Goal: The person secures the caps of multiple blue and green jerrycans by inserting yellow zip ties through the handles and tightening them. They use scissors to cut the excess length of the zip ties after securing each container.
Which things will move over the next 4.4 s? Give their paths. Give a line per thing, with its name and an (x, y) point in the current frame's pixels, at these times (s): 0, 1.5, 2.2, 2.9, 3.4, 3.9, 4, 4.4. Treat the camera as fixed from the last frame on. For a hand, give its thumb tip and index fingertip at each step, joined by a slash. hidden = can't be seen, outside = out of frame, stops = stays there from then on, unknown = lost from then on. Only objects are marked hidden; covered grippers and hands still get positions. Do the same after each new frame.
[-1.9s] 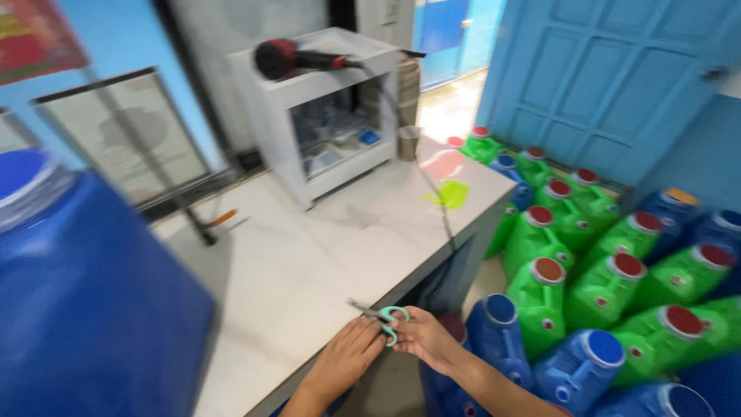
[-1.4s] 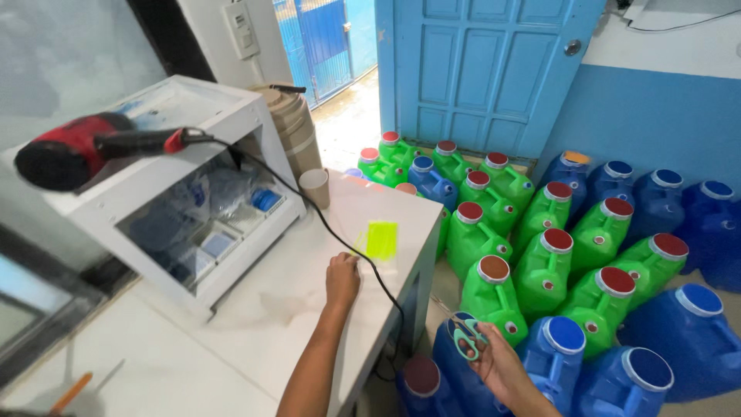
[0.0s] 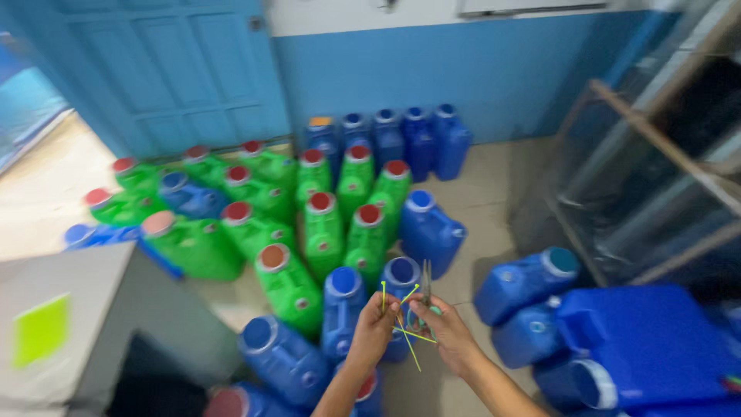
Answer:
scissors with mint-green handles: (426, 297) (471, 172) (449, 177) (475, 210) (468, 211) (463, 216) (457, 217) (455, 213)
pair of yellow zip ties: (415, 334) (471, 186) (455, 190) (416, 210) (393, 230) (442, 211) stops
pair of yellow zip ties: (391, 313) (427, 241) (429, 221) (429, 221) (429, 221) hidden hidden hidden
left hand: (396, 305)/(397, 308) (420, 240)/(418, 242) (444, 194)/(440, 193) (418, 214)/(418, 213) (394, 228)/(391, 230) (439, 212)/(438, 213) (444, 207)/(443, 209) (446, 202)/(446, 203)
right hand: (415, 307)/(409, 304) (465, 178)/(462, 180) (448, 181)/(445, 185) (470, 211)/(468, 210) (462, 209)/(464, 211) (459, 216)/(458, 220) (455, 217)/(455, 222) (449, 214)/(450, 214)

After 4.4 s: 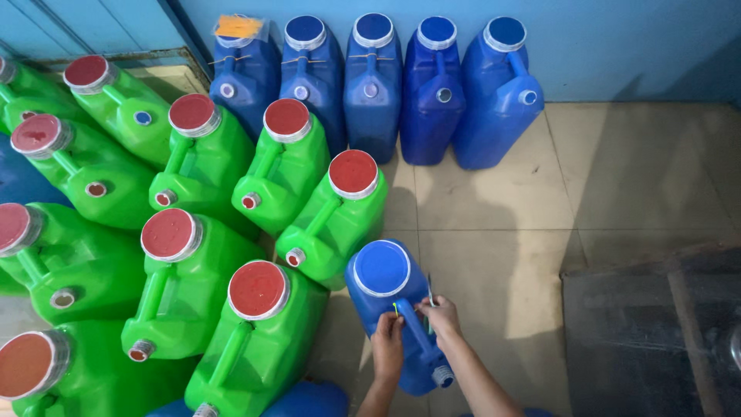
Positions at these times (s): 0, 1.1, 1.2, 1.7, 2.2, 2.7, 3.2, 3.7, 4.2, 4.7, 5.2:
scissors with mint-green handles: (431, 303) (445, 321) (435, 315) (417, 303) (418, 304) (418, 302) (422, 297) (428, 296) (427, 310) (425, 325) (429, 349)
pair of yellow zip ties: (399, 309) (401, 319) (403, 319) (402, 299) (403, 300) (407, 304) (412, 313) (411, 317) (420, 312) stops
left hand: (400, 318)/(400, 319) (380, 320)/(382, 317) (384, 318)/(386, 314) (398, 302)/(401, 300) (398, 301)/(401, 299) (407, 306)/(407, 305) (404, 319)/(401, 324) (394, 326)/(395, 333) (415, 295)/(414, 293) (425, 294)/(431, 303) (420, 314)/(415, 308)
right hand: (419, 304)/(422, 302) (434, 308)/(436, 308) (426, 309)/(425, 305) (414, 303)/(416, 299) (415, 306)/(415, 299) (418, 302)/(419, 297) (424, 300)/(429, 303) (431, 301)/(434, 303) (444, 295)/(441, 301) (439, 333)/(432, 337) (426, 359)/(446, 375)

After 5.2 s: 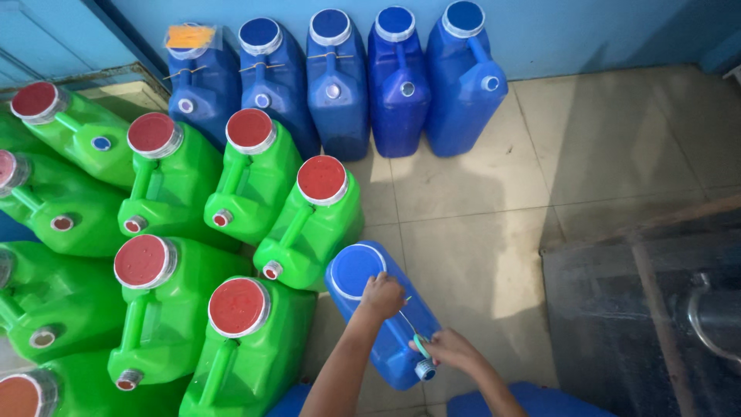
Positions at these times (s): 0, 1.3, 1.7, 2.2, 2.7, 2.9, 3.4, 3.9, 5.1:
scissors with mint-green handles: (416, 337) (409, 344) (397, 335) (417, 311) (405, 283) (413, 285) (405, 283) (398, 279) (418, 308)
pair of yellow zip ties: (406, 301) (386, 317) (388, 313) (389, 306) (389, 306) (389, 306) (387, 299) stops
left hand: (404, 304)/(398, 298) (369, 319)/(376, 316) (378, 321)/(379, 326) (358, 327)/(360, 334) (359, 346)/(359, 329) (347, 344)/(355, 338) (379, 300)/(384, 310) (376, 296)/(376, 312) (372, 296)/(374, 310)
right hand: (413, 347)/(434, 360) (405, 345)/(420, 367) (391, 336)/(405, 353) (414, 322)/(423, 303) (398, 289)/(408, 289) (399, 296)/(407, 298) (399, 290)/(404, 282) (397, 288)/(400, 282) (419, 317)/(427, 317)

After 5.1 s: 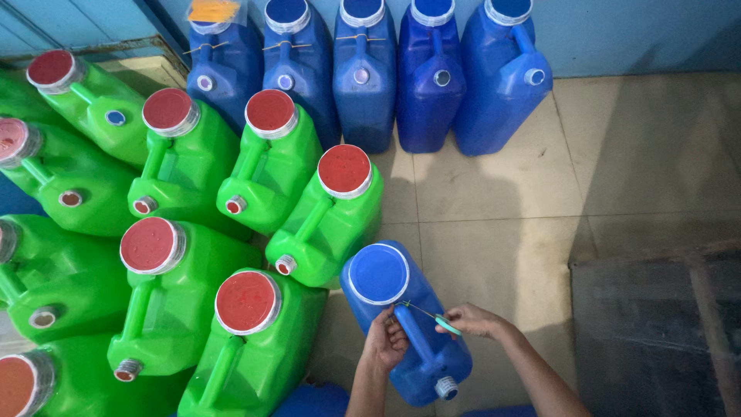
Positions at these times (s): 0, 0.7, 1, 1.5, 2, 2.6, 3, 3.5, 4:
scissors with mint-green handles: (438, 320) (434, 320) (432, 316) (462, 318) (473, 287) (394, 392) outside outside outside
left hand: (389, 304)/(390, 319) (390, 301)/(388, 317) (390, 300)/(387, 320) (387, 304)/(388, 320) (364, 328)/(371, 332) outside outside outside outside
right hand: (438, 330)/(447, 331) (432, 331)/(446, 335) (432, 329)/(442, 330) (452, 318)/(458, 330) (461, 284)/(458, 283) (399, 402)/(398, 386) outside outside outside

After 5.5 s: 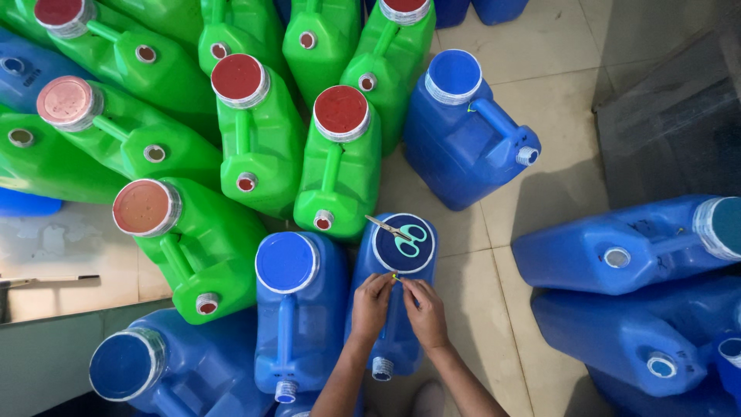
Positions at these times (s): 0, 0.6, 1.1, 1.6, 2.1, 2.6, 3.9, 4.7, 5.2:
scissors with mint-green handles: (399, 235) (399, 235) (399, 235) (399, 235) (399, 235) (405, 237) (410, 314) (446, 325) (430, 306)
left hand: (391, 282)/(393, 273) (391, 280)/(392, 272) (394, 285)/(398, 275) (385, 287)/(383, 297) (373, 280)/(373, 294) (377, 282)/(371, 286) (382, 297)/(386, 292) (399, 290)/(407, 283) (413, 278)/(405, 280)
right hand: (405, 288)/(403, 279) (405, 286)/(402, 276) (406, 284)/(405, 273) (418, 280)/(417, 283) (426, 287)/(425, 292) (415, 256)/(417, 241) (405, 319)/(411, 326) (440, 334)/(449, 339) (421, 314)/(430, 314)

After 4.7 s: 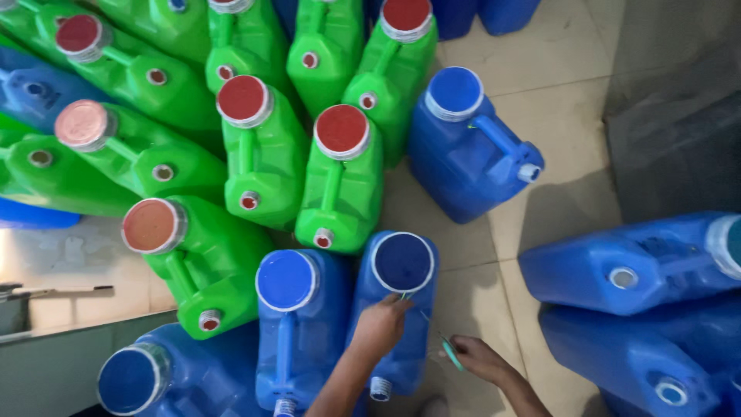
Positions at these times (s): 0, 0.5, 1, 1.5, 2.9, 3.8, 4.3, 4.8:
scissors with mint-green handles: (446, 345) (427, 326) (427, 332) hidden (461, 320) outside outside outside
left hand: (396, 309)/(405, 301) (412, 296)/(404, 298) (416, 311)/(417, 303) (427, 312)/(423, 309) (381, 302)/(387, 310) unknown
right hand: (441, 354)/(450, 360) (420, 333)/(430, 334) (425, 331)/(425, 330) (424, 336)/(422, 332) (457, 332)/(458, 329) outside outside outside

